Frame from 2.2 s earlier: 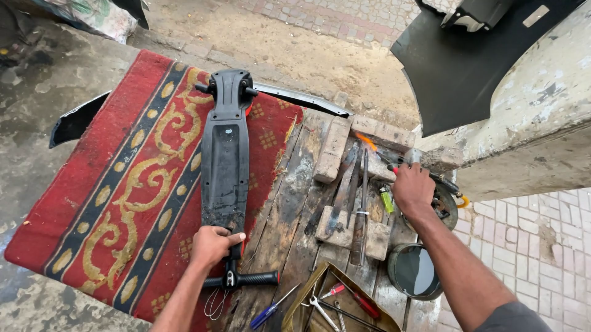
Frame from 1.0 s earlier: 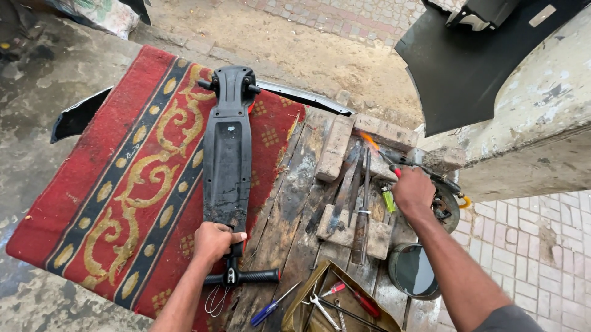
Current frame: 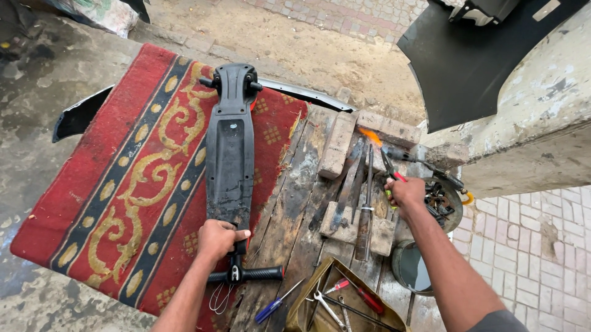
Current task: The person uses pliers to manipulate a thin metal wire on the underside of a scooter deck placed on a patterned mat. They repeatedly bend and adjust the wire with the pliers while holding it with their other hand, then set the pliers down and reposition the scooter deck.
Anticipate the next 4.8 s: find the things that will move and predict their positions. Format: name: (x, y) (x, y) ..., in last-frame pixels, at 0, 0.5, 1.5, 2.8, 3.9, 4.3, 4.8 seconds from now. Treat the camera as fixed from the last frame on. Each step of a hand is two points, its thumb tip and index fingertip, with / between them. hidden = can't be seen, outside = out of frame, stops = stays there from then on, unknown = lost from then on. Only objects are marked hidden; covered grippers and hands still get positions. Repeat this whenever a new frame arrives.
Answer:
red-handled long-nose pliers: (393, 172) (360, 184) (270, 227) (263, 225) stops
right hand: (391, 180)/(389, 186) (357, 189)/(353, 195) (288, 240)/(278, 224) (274, 235)/(274, 220) (280, 237)/(274, 218) (282, 241)/(273, 221) (282, 241)/(274, 221)

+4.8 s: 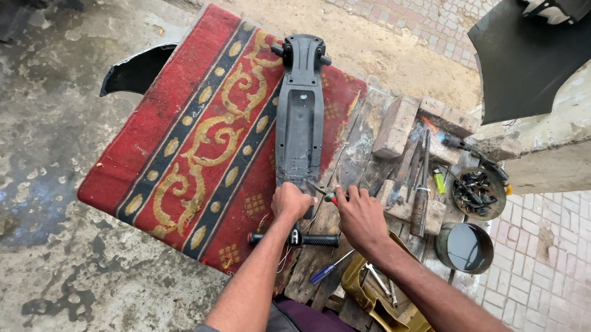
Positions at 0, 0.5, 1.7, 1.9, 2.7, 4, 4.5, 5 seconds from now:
right hand: (348, 211)/(340, 192) (340, 205)/(338, 193) stops

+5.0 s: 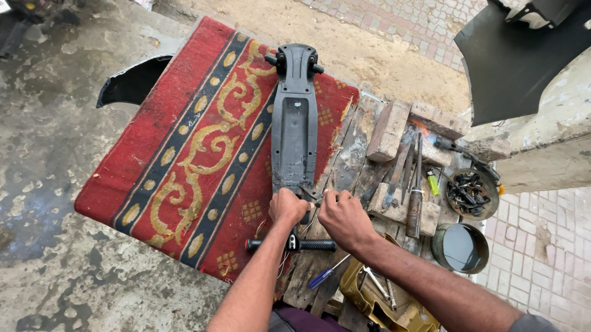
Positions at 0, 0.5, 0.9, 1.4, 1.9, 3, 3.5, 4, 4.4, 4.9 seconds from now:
red-handled long-nose pliers: (317, 201) (317, 201) (317, 201) (318, 201) (390, 222) (399, 234) stops
left hand: (307, 208)/(299, 206) (308, 207)/(299, 205) (309, 207)/(299, 206) (309, 207)/(299, 205) (313, 205)/(300, 211) (312, 204)/(300, 209) (309, 207)/(301, 210) (310, 208)/(303, 210) (306, 201)/(303, 209) (304, 195)/(302, 208)
right hand: (333, 209)/(334, 201) (333, 209)/(334, 199) (332, 209)/(333, 201) (334, 211)/(330, 201) (385, 225)/(394, 219) (447, 237)/(441, 253) (404, 202)/(408, 199) (328, 205)/(313, 177) (323, 213)/(305, 190) (323, 210)/(306, 192)

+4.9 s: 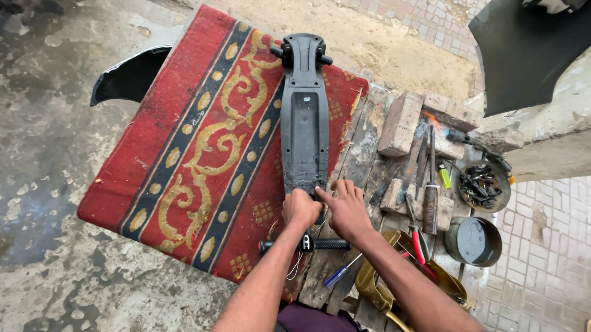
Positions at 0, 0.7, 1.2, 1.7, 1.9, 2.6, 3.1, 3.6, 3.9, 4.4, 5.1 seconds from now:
left hand: (318, 195)/(316, 208) (322, 207)/(317, 210) (318, 203)/(317, 210) (319, 205)/(317, 210) (320, 207)/(315, 212) (325, 208)/(316, 212) (317, 203)/(317, 212) (322, 203)/(317, 212) (323, 200)/(318, 213) (324, 206)/(317, 214) (325, 208)/(318, 215)
right hand: (337, 209)/(319, 191) (345, 203)/(320, 172) (338, 208)/(315, 189) (336, 205)/(322, 175) (337, 204)/(322, 175) (348, 200)/(329, 181) (335, 211)/(315, 185) (343, 218)/(322, 186) (343, 219)/(318, 189) (345, 222)/(320, 192) (350, 219)/(325, 190)

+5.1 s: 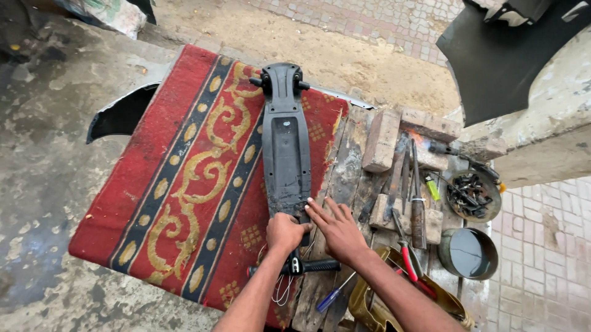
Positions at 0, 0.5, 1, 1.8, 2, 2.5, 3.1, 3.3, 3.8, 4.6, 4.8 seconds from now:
red-handled long-nose pliers: (404, 245) (404, 245) (404, 245) (404, 245) (404, 245) (405, 244) (411, 241) (412, 231) (417, 234) (382, 249) (374, 255)
left hand: (310, 228)/(304, 235) (310, 225)/(305, 231) (309, 224)/(298, 205) (329, 244)/(319, 225) (308, 231)/(295, 223) (310, 244)/(295, 226) (307, 246)/(293, 234) (302, 244)/(296, 241) (316, 272)/(314, 255) (299, 248)/(304, 248) (305, 251)/(308, 255)
right hand: (337, 237)/(309, 210) (363, 253)/(350, 232) (393, 264)/(388, 242) (393, 267)/(388, 245) (394, 267)/(389, 245) (395, 253)/(402, 258) (404, 244)/(406, 258) (407, 238)/(405, 246) (420, 243)/(416, 250) (387, 260)/(378, 263) (376, 261)/(366, 260)

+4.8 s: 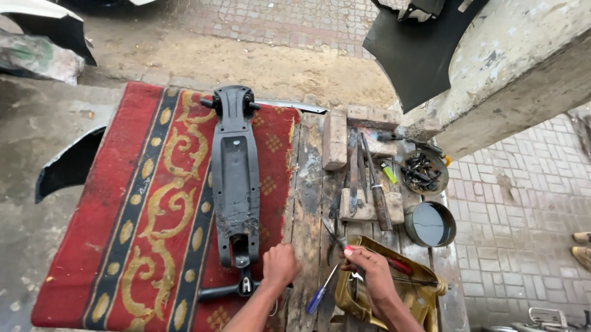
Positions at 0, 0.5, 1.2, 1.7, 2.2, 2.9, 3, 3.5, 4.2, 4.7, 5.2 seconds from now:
red-handled long-nose pliers: (343, 246) (327, 233) (320, 231) (313, 250) (306, 267) (306, 288) (306, 285) (314, 255) (313, 257) (311, 266) (311, 263)
thin looped metal wire: (274, 307) (241, 293) (218, 277) (204, 306) (256, 262) (253, 279) (253, 276) (258, 256) (261, 259) (261, 267) (268, 256)
left hand: (285, 260)/(289, 263) (294, 220)/(295, 221) (269, 204)/(275, 192) (271, 216)/(277, 206) (271, 239)/(278, 232) (275, 237)/(276, 238) (274, 233)/(276, 236) (274, 229)/(276, 232) (278, 231)/(283, 232) (277, 235)/(283, 238) (279, 235)/(283, 228)
right hand: (347, 252)/(339, 254) (340, 243)/(332, 248) (319, 240)/(322, 245) (299, 267)/(301, 240) (298, 275)/(302, 248) (328, 269)/(293, 292) (328, 267)/(291, 289) (311, 266)/(311, 234) (301, 266)/(307, 237) (289, 272)/(297, 257) (301, 270)/(307, 249)

